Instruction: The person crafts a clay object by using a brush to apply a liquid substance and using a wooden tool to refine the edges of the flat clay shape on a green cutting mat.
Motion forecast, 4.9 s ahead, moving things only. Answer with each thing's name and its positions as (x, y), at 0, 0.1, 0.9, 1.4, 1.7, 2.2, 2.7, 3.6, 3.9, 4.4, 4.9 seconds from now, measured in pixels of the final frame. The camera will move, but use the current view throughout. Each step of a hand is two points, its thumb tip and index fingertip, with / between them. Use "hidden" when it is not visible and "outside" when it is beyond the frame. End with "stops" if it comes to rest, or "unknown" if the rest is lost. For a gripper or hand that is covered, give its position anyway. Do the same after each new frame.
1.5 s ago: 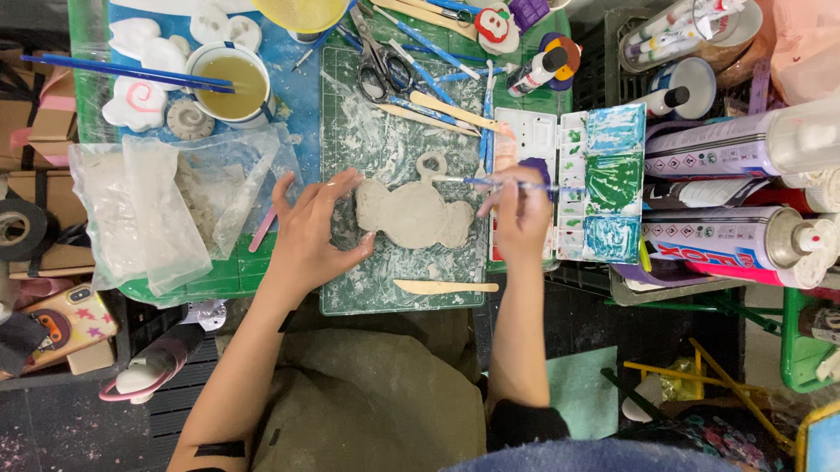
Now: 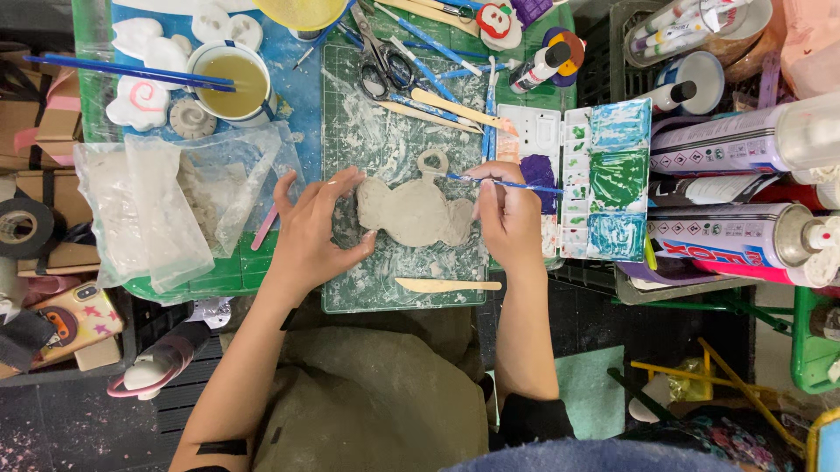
thin blue paintbrush: (500, 184) (493, 182) (492, 165) (509, 188) (488, 214) (491, 209) (529, 281) (508, 280) (494, 274) (510, 253) (493, 200)
right hand: (486, 182)/(477, 174) (477, 181)/(468, 175) (478, 168)/(471, 169) (506, 188)/(497, 185) (484, 216)/(475, 207) (486, 210)/(477, 202) (515, 267)/(504, 268) (505, 273)/(491, 275) (493, 269)/(481, 271) (530, 245)/(511, 249) (490, 198)/(481, 194)

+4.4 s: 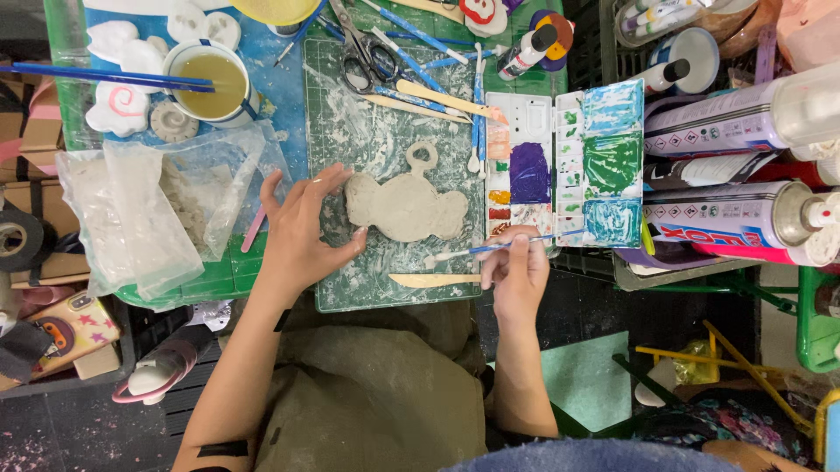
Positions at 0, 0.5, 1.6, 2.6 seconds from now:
thin blue paintbrush: (504, 245) (484, 192) (469, 148) (494, 175)
right hand: (524, 236)/(505, 241) (480, 190)/(471, 186) (455, 147)/(449, 154) (485, 169)/(474, 172)

